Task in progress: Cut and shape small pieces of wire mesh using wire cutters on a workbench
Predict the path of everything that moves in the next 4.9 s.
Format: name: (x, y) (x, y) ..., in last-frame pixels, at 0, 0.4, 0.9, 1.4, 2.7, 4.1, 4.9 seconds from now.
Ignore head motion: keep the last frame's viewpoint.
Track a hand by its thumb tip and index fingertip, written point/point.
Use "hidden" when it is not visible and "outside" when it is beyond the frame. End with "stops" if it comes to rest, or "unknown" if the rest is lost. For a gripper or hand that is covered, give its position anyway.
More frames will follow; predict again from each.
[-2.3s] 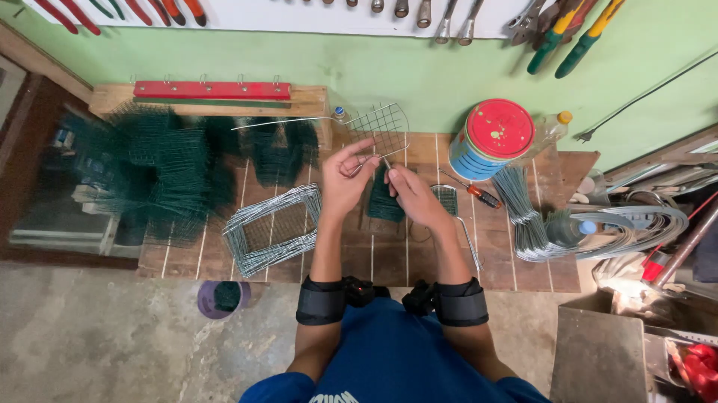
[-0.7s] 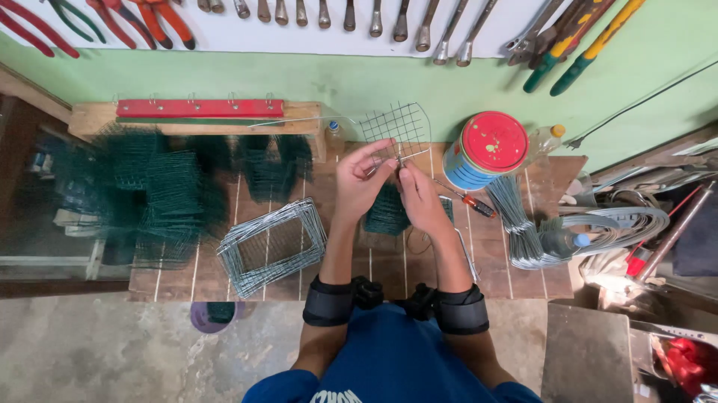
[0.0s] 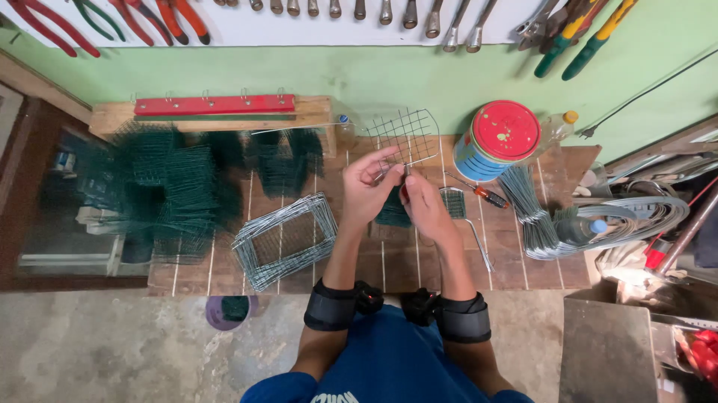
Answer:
wire frame with green mesh piece: (405, 139) (404, 148) (400, 149) (394, 143) (395, 151) (404, 149) (405, 146)
red-handled wire cutters: (405, 187) (399, 196) (401, 209) (399, 206) (393, 204) (418, 183) (421, 179)
left hand: (398, 168)/(396, 147) (394, 173)/(394, 157) (395, 177)/(394, 160) (390, 173)/(388, 156) (388, 176)/(385, 160) (392, 181)/(393, 152) (394, 182)/(395, 155)
right hand: (411, 177)/(399, 188) (405, 182)/(401, 202) (407, 182)/(397, 206) (409, 178)/(393, 201) (394, 187)/(387, 202) (404, 184)/(410, 182) (402, 185)/(410, 172)

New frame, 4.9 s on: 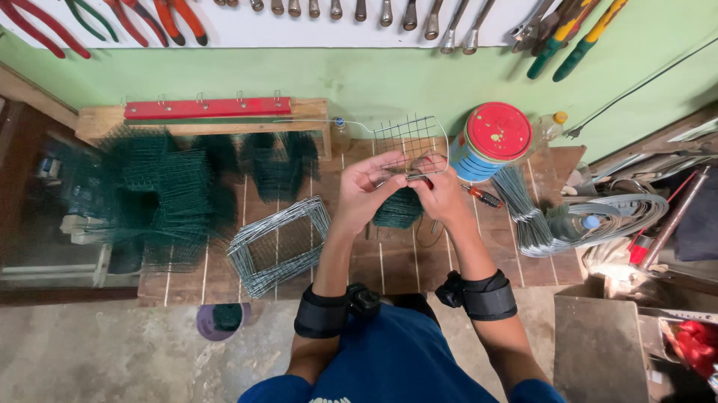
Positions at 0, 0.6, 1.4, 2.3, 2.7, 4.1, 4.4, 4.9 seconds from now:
wire frame with green mesh piece: (409, 144) (406, 151) (408, 155) (401, 145) (394, 141) (410, 161) (410, 162) (402, 167)
red-handled wire cutters: (425, 177) (399, 190) (425, 171) (417, 180) (445, 175) (440, 187) (438, 192) (432, 197)
left hand: (400, 180)/(399, 153) (394, 171)/(395, 156) (391, 185)/(394, 157) (389, 178)/(391, 153) (381, 168)/(372, 147) (389, 186)/(394, 167) (384, 187)/(390, 167) (378, 190)/(383, 172)
right hand: (406, 183)/(413, 171) (401, 178)/(400, 201) (405, 193)/(409, 178) (398, 185)/(404, 179) (423, 171)/(429, 163) (424, 177)/(424, 190) (420, 178)/(424, 193) (412, 184)/(420, 199)

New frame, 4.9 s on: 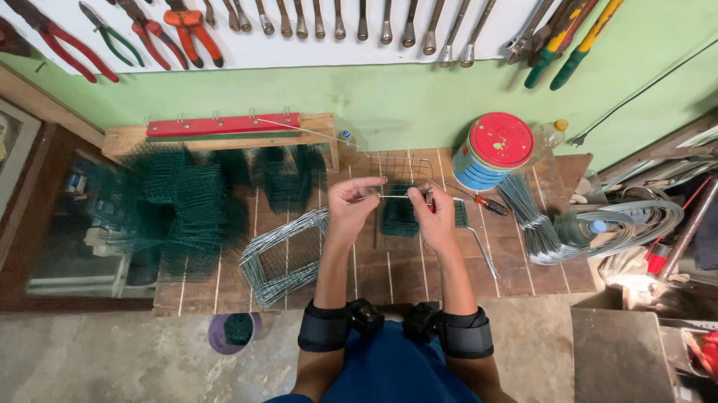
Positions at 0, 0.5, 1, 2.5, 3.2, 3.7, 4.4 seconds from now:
wire frame with green mesh piece: (402, 175) (402, 174) (407, 169) (405, 165) (408, 163) (409, 161) (403, 151)
red-handled wire cutters: (431, 203) (431, 202) (434, 193) (431, 192) (436, 193) (436, 191) (429, 183)
left hand: (379, 197)/(383, 179) (380, 195)/(383, 177) (388, 201)/(389, 180) (384, 185)/(382, 176) (386, 182)/(387, 175) (385, 181)/(386, 171) (397, 189)/(399, 163)
right hand: (411, 191)/(420, 205) (412, 189)/(418, 204) (419, 183)/(419, 197) (414, 181)/(415, 193) (420, 181)/(420, 195) (420, 182)/(420, 195) (415, 173)/(412, 182)

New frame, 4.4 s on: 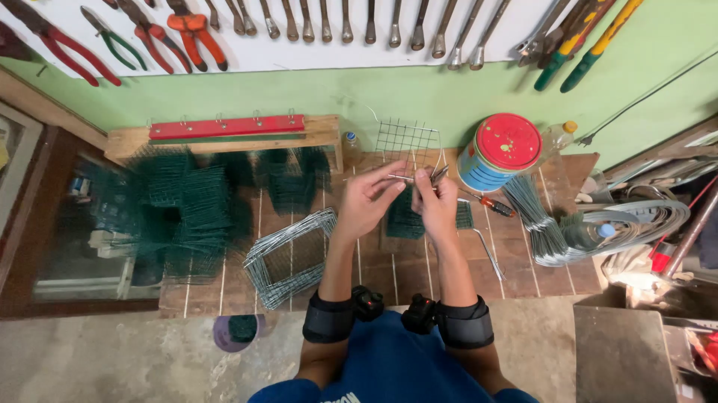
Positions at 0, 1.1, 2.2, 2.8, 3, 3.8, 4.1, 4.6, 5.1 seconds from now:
wire frame with green mesh piece: (407, 150) (399, 145) (404, 155) (407, 208) (394, 191) (408, 150) (416, 155) (436, 157) (439, 159)
red-handled wire cutters: (434, 182) (432, 191) (434, 193) (449, 192) (444, 191) (456, 193) (460, 194) (485, 197) (494, 197)
left hand: (401, 189)/(403, 163) (393, 171)/(394, 156) (393, 177)/(397, 164) (385, 192)/(399, 182) (375, 174)/(379, 160) (406, 185)/(399, 153) (407, 174)/(410, 159) (435, 181)/(433, 163) (443, 184)/(435, 169)
right hand: (420, 173)/(416, 182) (405, 184)/(414, 190) (420, 179)/(415, 184) (433, 174)/(430, 170) (427, 176)/(429, 184) (448, 173)/(443, 182) (454, 177)/(449, 187) (480, 178)/(471, 183) (483, 180)/(474, 182)

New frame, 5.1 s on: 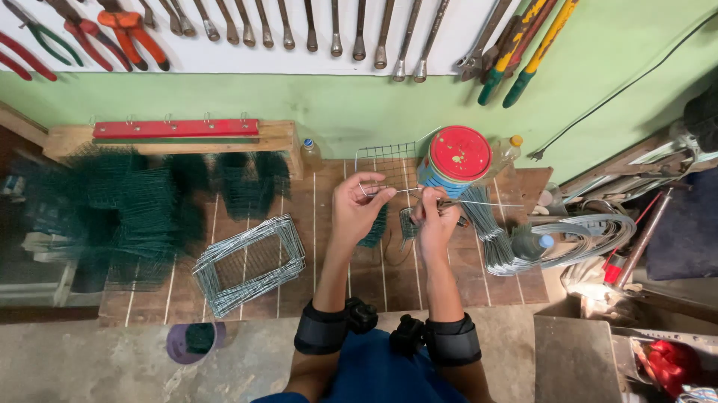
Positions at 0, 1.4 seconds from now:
left hand: (391, 192)/(384, 178) (374, 188)/(368, 170)

